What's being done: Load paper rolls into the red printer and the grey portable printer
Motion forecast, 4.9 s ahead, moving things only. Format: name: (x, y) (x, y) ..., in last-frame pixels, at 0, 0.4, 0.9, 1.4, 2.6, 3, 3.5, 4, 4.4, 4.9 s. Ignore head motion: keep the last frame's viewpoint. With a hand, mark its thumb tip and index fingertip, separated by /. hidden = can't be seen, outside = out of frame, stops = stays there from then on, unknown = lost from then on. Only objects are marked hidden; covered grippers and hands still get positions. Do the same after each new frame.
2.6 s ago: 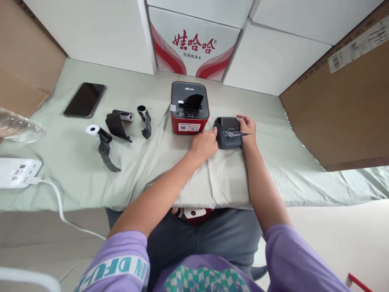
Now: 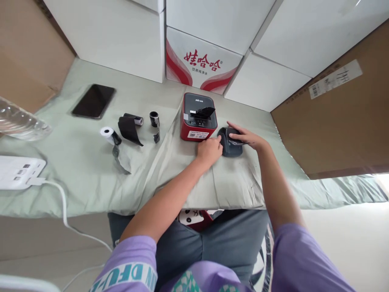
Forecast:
left hand: (218, 144)/(220, 137) (218, 142)/(219, 138) (224, 135)/(224, 148) (222, 136)/(222, 145) (222, 133)/(224, 143) (220, 133)/(225, 140) (221, 133)/(223, 143) (223, 133)/(222, 144) (224, 137)/(222, 144) (226, 137)/(222, 145)
right hand: (229, 133)/(227, 122) (242, 137)/(241, 131) (223, 151)/(243, 137) (222, 152)/(238, 138) (220, 153)/(238, 137) (220, 152)/(238, 138) (220, 152)/(238, 138) (220, 153)/(238, 138) (221, 153)/(236, 139) (224, 154)/(238, 141)

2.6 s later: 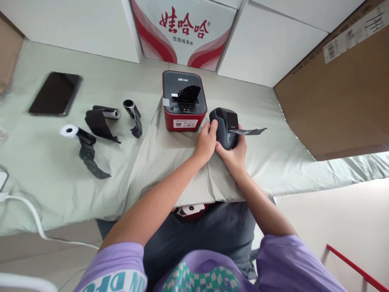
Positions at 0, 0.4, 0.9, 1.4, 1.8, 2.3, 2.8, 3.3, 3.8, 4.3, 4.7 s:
left hand: (214, 119)/(218, 130) (212, 118)/(219, 126) (213, 119)/(217, 130) (215, 119)/(215, 132) (217, 123)/(215, 132) (220, 123)/(216, 133) (222, 122)/(221, 130) stops

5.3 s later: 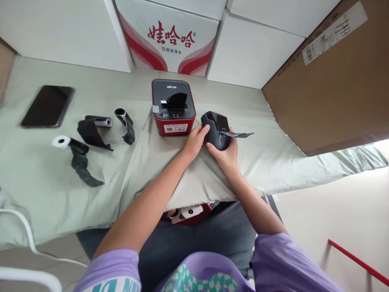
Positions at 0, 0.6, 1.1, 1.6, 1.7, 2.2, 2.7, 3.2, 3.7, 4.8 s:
left hand: (211, 123)/(207, 133) (210, 126)/(210, 134) (208, 132)/(212, 122) (212, 131)/(222, 127) (210, 132)/(223, 123) (213, 132)/(224, 124) (213, 131)/(223, 127) (214, 131)/(220, 124) (213, 129)/(220, 123) (224, 124)/(225, 128)
right hand: (206, 144)/(224, 126) (210, 141)/(232, 127) (209, 143)/(236, 123) (209, 145)/(233, 124) (209, 146)/(234, 124) (210, 147)/(234, 124) (210, 146)/(230, 124) (211, 145)/(229, 124) unknown

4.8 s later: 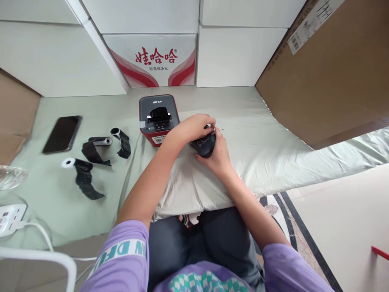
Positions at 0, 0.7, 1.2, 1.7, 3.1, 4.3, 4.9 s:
left hand: (210, 129)/(212, 132) (214, 132)/(217, 134) (213, 131)/(216, 135) (199, 126)/(208, 120) (194, 149)/(195, 139) (197, 146)/(202, 146) (198, 144)/(201, 136)
right hand: (195, 154)/(213, 124) (203, 154)/(220, 125) (201, 155)/(218, 125) (202, 153)/(220, 127) (201, 150)/(214, 133) (200, 150)/(210, 136) (202, 147)/(212, 136)

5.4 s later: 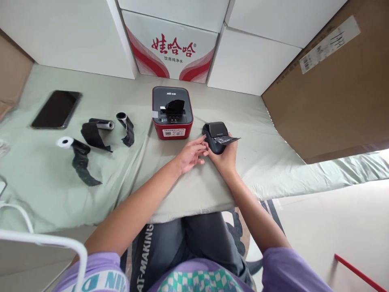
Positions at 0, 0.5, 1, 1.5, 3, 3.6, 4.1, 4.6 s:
grey portable printer: (216, 137) (216, 137) (215, 137) (210, 138) (208, 138) (211, 137) (214, 134) (214, 134)
left hand: (209, 147)/(211, 139) (208, 150)/(209, 138) (204, 137)/(206, 143) (199, 129)/(207, 137) (196, 127)/(205, 133) (198, 129)/(204, 134) (202, 139)/(206, 130) (201, 139)/(202, 127)
right hand: (208, 147)/(220, 136) (207, 148)/(222, 134) (208, 148)/(225, 134) (201, 151)/(222, 134) (198, 151)/(213, 133) (200, 149)/(216, 131) (203, 146)/(220, 130) (203, 146)/(218, 130)

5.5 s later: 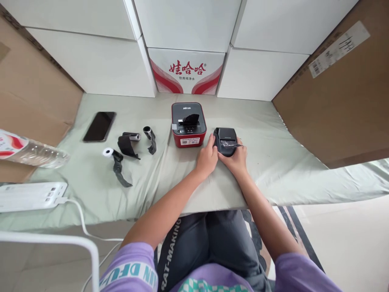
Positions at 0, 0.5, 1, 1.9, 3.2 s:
right hand: (216, 152)/(231, 138) (216, 152)/(231, 138) (216, 152)/(232, 137) (217, 152)/(231, 138) (228, 137)/(227, 133)

